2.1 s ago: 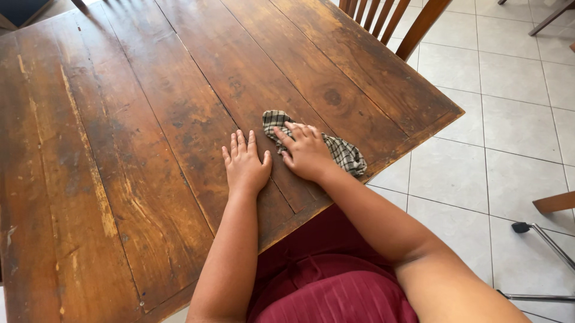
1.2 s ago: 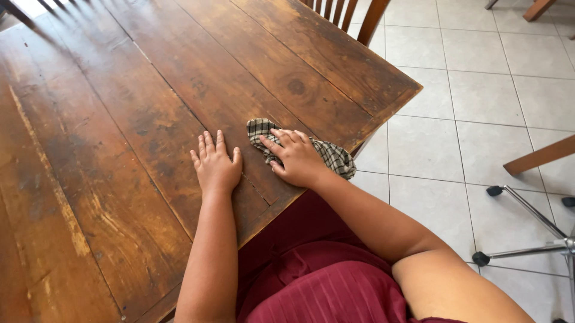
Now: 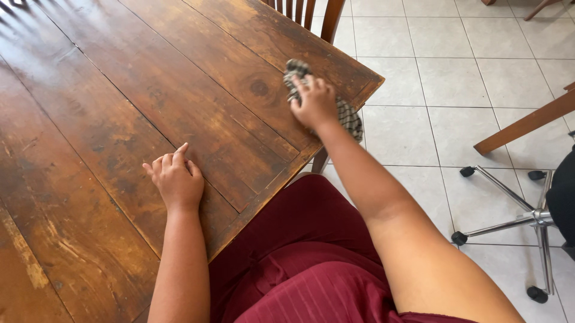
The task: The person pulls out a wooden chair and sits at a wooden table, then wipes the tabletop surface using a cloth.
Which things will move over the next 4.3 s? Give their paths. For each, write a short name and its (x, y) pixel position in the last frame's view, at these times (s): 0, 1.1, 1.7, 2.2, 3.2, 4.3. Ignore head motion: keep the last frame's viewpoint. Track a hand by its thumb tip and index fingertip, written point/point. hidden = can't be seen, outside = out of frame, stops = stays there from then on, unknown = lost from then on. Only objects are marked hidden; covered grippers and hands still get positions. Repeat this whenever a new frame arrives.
checkered cloth: (323, 100) (339, 89) (286, 130) (289, 126) (274, 168) (262, 192)
left hand: (189, 162)/(186, 147) (186, 155)/(159, 134) (181, 155)/(150, 141) (190, 155)/(157, 141) (203, 167)/(187, 149) (168, 243)/(132, 228)
right hand: (295, 99)/(296, 76) (311, 86)/(317, 63) (257, 142)/(249, 114) (262, 138)/(252, 110) (246, 181)/(235, 154) (240, 212)/(220, 192)

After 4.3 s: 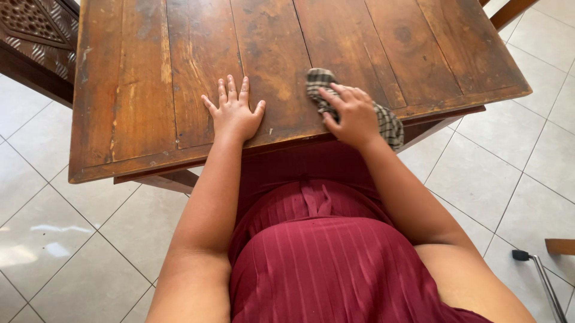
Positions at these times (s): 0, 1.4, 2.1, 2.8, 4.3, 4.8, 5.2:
checkered cloth: (354, 109) (413, 86) (475, 82) (443, 88) (361, 100) (457, 76) (351, 97)
left hand: (263, 103)/(245, 77) (263, 103)/(246, 78) (269, 100)/(260, 77) (312, 100)/(299, 72) (310, 97)/(296, 71) unknown
right hand: (327, 115)/(323, 89) (386, 77)/(401, 53) (445, 76)/(461, 53) (421, 90)/(422, 68) (337, 109)/(332, 82) (436, 74)/(452, 51) (327, 108)/(325, 80)

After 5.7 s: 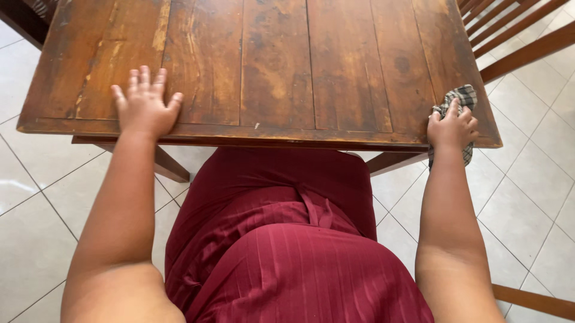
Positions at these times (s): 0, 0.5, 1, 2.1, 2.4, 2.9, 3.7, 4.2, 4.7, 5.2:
checkered cloth: (453, 124) (318, 118) (385, 120) (318, 107) (363, 129) (293, 115) (390, 125) (271, 128) (373, 108) (317, 108)
left hand: (180, 94)/(161, 67) (165, 104)/(160, 88) (192, 117)/(175, 85) (195, 123)/(186, 94) (204, 113)/(192, 89) (205, 113)/(192, 86) (204, 110)/(192, 82) (207, 109)/(194, 80) (240, 90)/(233, 64) (233, 78)/(228, 56)
right hand: (432, 114)/(454, 99) (291, 126)/(289, 97) (360, 104)/(374, 86) (304, 105)/(309, 80) (356, 122)/(360, 95) (278, 113)/(283, 83) (382, 110)/(399, 92) (263, 132)/(250, 107) (363, 98)/(377, 75) (305, 109)/(304, 82)

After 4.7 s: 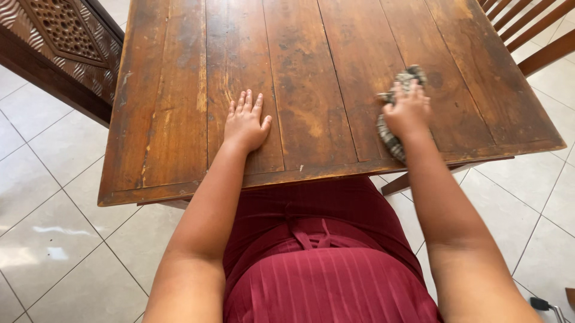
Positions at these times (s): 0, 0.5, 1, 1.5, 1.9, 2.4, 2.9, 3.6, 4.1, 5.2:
checkered cloth: (401, 113) (345, 122) (356, 94) (389, 94) (336, 91) (396, 76) (294, 124) (309, 67) (369, 45) (352, 55)
left hand: (268, 117)/(258, 93) (260, 107)/(252, 86) (257, 101)/(251, 79) (254, 90)/(245, 70) (253, 89)/(245, 71) (251, 89)/(246, 70) (246, 87)/(244, 70) (249, 86)/(247, 67) stops
right hand: (390, 104)/(401, 79) (333, 125)/(329, 99) (341, 89)/(347, 66) (376, 86)/(381, 64) (323, 93)/(322, 73) (386, 67)/(388, 52) (281, 128)/(262, 117) (295, 69)/(290, 49) (360, 38)/(364, 23) (341, 45)/(349, 31)

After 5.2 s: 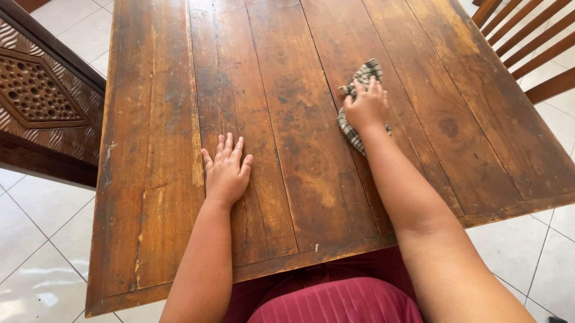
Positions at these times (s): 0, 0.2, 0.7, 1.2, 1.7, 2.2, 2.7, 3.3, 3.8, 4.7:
checkered cloth: (361, 106) (296, 142) (398, 118) (295, 172) (387, 126) (312, 162) (331, 150) (392, 136) (320, 179) (297, 156)
left hand: (250, 157)/(239, 138) (246, 154)/(236, 136) (249, 159)/(242, 141) (244, 161)/(241, 142) (249, 162)/(245, 140) (248, 163)/(250, 145) (250, 163)/(240, 136) stops
right hand: (348, 96)/(355, 79) (277, 145)/(272, 124) (387, 105)/(396, 89) (280, 178)/(268, 158) (377, 117)/(385, 98) (297, 168)/(288, 147) (309, 150)/(310, 124) (373, 125)/(380, 106) (301, 180)/(290, 155) (286, 161)/(271, 130)

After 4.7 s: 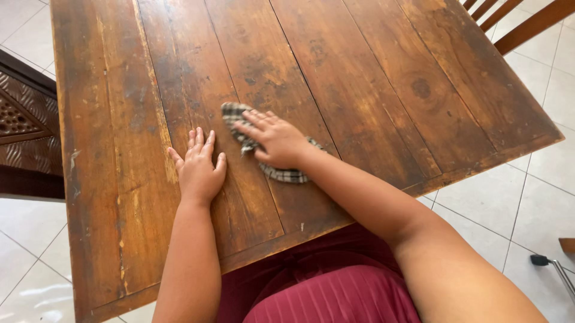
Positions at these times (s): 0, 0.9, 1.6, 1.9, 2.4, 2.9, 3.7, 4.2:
checkered cloth: (269, 144) (273, 142) (292, 136) (280, 149) (304, 122) (316, 122) (302, 130) (295, 143)
left hand: (221, 157)/(209, 136) (221, 158)/(204, 129) (223, 156)/(215, 134) (222, 157)/(214, 133) (223, 156)/(214, 132) (224, 156)/(216, 134) (219, 156)/(210, 131) (226, 159)/(224, 139)
right hand: (258, 151)/(238, 121) (260, 147)/(239, 123) (275, 139)/(268, 106) (265, 155)/(249, 124) (288, 122)/(286, 88) (303, 126)/(296, 95) (292, 134)/(281, 104) (281, 146)/(273, 116)

